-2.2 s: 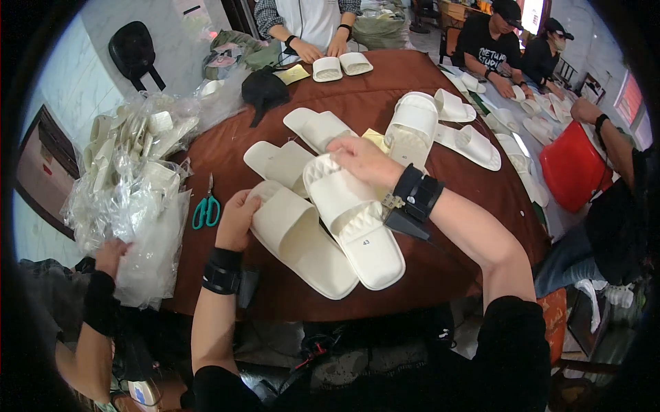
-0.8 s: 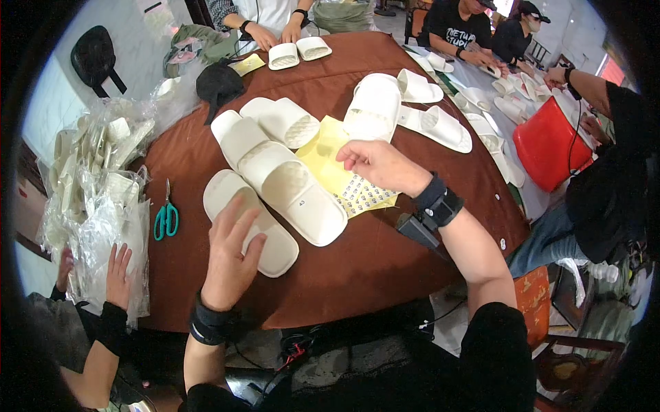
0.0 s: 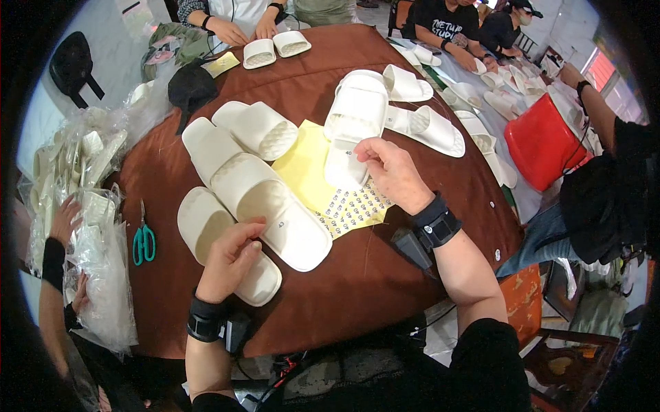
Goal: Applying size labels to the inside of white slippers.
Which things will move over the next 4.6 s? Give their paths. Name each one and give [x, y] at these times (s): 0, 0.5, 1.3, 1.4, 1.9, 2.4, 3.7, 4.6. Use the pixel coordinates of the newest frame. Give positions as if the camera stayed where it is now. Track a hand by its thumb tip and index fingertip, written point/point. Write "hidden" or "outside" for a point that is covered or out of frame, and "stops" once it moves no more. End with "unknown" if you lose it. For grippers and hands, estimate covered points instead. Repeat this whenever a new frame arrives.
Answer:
white slide slipper: [356, 131] [356, 131] [361, 126] [360, 125] [367, 109] stops
yellow sheet of size stickers: [338, 198] [338, 198] [338, 198] [338, 198] [354, 188] [351, 191] [344, 186] [340, 185]
left hand: [256, 246]/[262, 229] [257, 246]/[263, 230] [277, 248]/[284, 225] [294, 243]/[303, 219] [325, 223]/[331, 205] [319, 225]/[324, 209] [312, 220]/[318, 206] [311, 222]/[315, 206]
right hand: [370, 161]/[361, 153] [353, 184]/[343, 180] [353, 183]/[352, 156] [353, 184]/[352, 152] [369, 161]/[368, 134] [364, 159]/[356, 148] [338, 213]/[327, 204] [346, 213]/[336, 208]

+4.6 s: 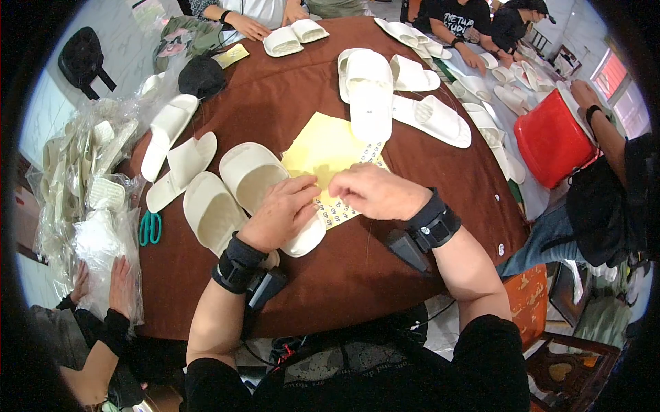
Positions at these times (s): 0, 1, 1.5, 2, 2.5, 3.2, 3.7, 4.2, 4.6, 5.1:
small size label: hidden hidden hidden [328, 195] [316, 186] [292, 196] [239, 237] hidden hidden hidden
left hand: [313, 208]/[317, 193] [315, 208]/[321, 196] [313, 209]/[323, 195] [313, 209]/[323, 193] [310, 201]/[308, 188] [284, 198]/[286, 194] [233, 238]/[235, 236] [236, 247]/[235, 247] [235, 249]/[232, 244] [238, 253]/[231, 249]
right hand: [348, 200]/[338, 195] [343, 204]/[333, 199] [342, 203]/[333, 202] [347, 198]/[335, 194] [341, 193]/[328, 176] [333, 208]/[317, 190] [332, 209]/[316, 198] [334, 208]/[316, 197] [332, 211]/[312, 199] [332, 212]/[312, 201]

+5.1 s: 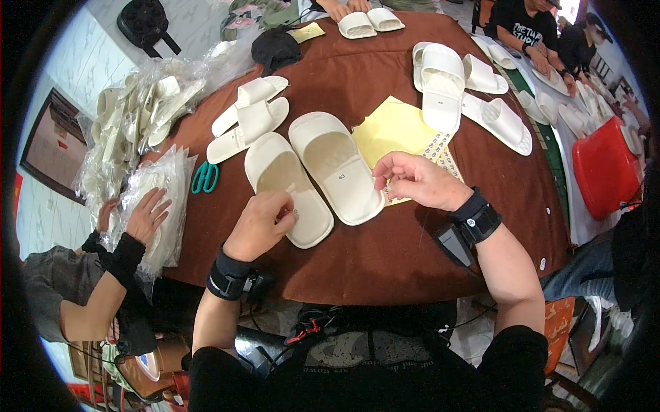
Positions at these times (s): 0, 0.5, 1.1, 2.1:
left hand: [291, 214]/[285, 209] [292, 210]/[284, 208] [292, 213]/[285, 201] [252, 152]/[256, 151]
right hand: [392, 190]/[375, 177] [392, 193]/[375, 182] [391, 194]/[377, 186] [375, 185]/[364, 179]

